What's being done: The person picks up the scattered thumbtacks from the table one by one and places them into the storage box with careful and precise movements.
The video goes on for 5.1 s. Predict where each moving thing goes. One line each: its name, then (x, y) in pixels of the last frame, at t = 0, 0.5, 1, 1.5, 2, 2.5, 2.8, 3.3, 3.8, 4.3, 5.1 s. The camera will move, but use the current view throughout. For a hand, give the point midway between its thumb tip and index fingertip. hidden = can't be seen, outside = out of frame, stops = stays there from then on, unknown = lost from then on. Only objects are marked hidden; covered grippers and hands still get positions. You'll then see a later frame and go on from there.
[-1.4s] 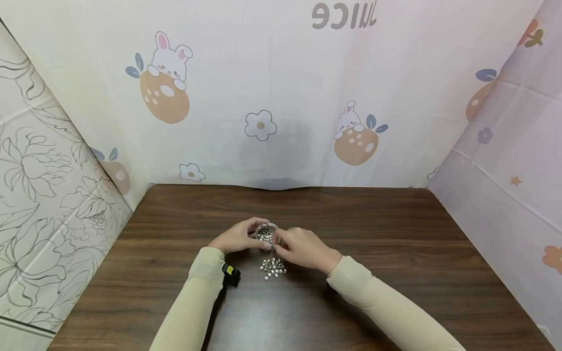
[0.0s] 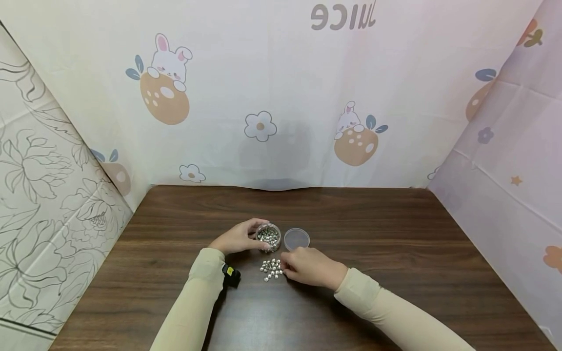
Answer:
silver thumbtack: (284, 271) (283, 271) (282, 260) (280, 247) (276, 237) (270, 232) (269, 232) hidden hidden hidden hidden
right hand: (295, 273) (294, 271) (293, 261) (288, 249) (284, 238) (279, 234) (279, 234) (286, 242) (288, 258) (292, 268) (293, 268)

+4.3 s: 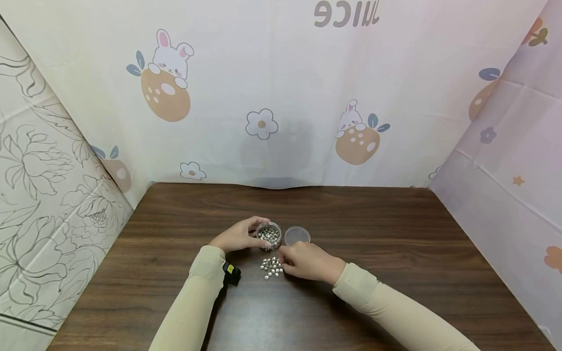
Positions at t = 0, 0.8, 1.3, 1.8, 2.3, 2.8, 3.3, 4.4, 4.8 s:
silver thumbtack: (283, 265) (282, 265) (283, 265) (283, 257) (279, 244) (276, 232) (273, 228) hidden hidden
right hand: (293, 266) (293, 267) (292, 264) (292, 257) (288, 246) (285, 233) (281, 229) (288, 249) (289, 257)

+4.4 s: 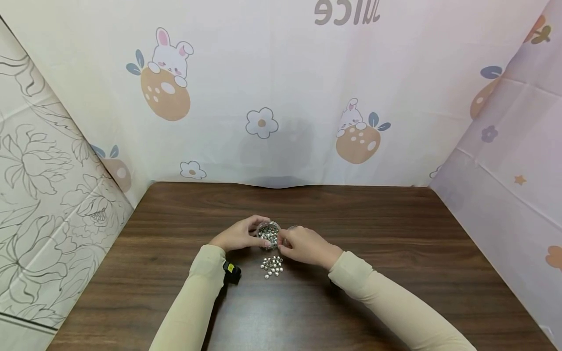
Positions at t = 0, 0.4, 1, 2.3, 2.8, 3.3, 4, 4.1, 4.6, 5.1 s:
silver thumbtack: (281, 259) (280, 258) (280, 258) (278, 244) (274, 234) (270, 229) hidden hidden hidden hidden
right hand: (288, 248) (289, 257) (290, 259) (287, 246) (283, 234) (281, 230) (285, 238) (285, 241) (287, 257) (287, 258)

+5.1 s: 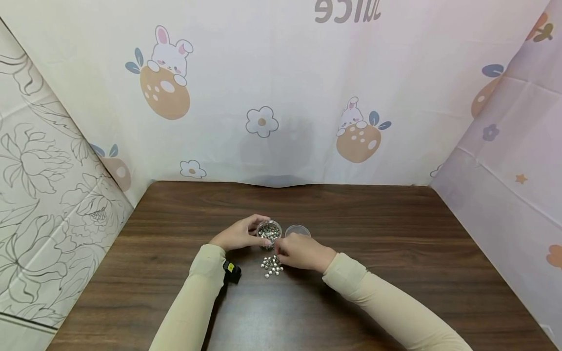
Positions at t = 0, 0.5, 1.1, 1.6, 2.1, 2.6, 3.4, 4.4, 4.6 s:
silver thumbtack: (278, 256) (278, 256) (278, 254) (279, 244) (278, 232) (275, 229) (274, 229) hidden hidden
right hand: (287, 258) (288, 258) (288, 256) (289, 245) (288, 234) (284, 231) (283, 232) unknown

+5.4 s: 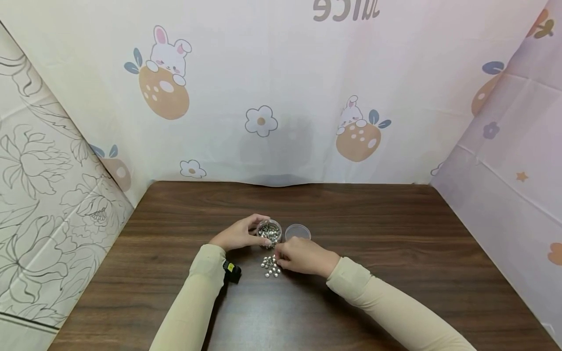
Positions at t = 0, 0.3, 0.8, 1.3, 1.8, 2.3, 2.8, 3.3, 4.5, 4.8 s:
silver thumbtack: (278, 261) (278, 262) (279, 258) (280, 253) (279, 245) (277, 234) (273, 228) (273, 229) hidden hidden
right hand: (287, 264) (287, 262) (289, 258) (289, 253) (288, 247) (286, 235) (282, 230) (282, 232) (289, 266) (291, 267)

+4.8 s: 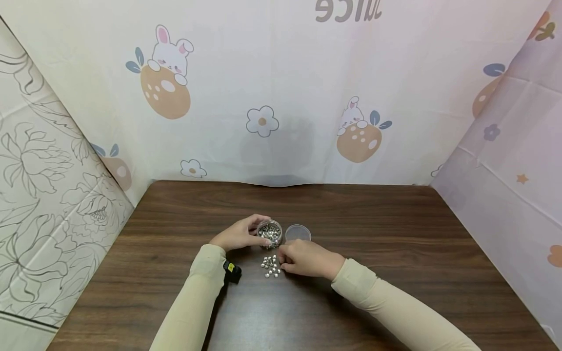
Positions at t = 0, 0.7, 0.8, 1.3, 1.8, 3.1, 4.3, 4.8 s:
silver thumbtack: hidden (282, 264) (282, 264) (281, 263) (281, 261) (277, 230) hidden hidden
right hand: (291, 268) (292, 265) (292, 265) (292, 265) (290, 263) (287, 232) (289, 244) (292, 260)

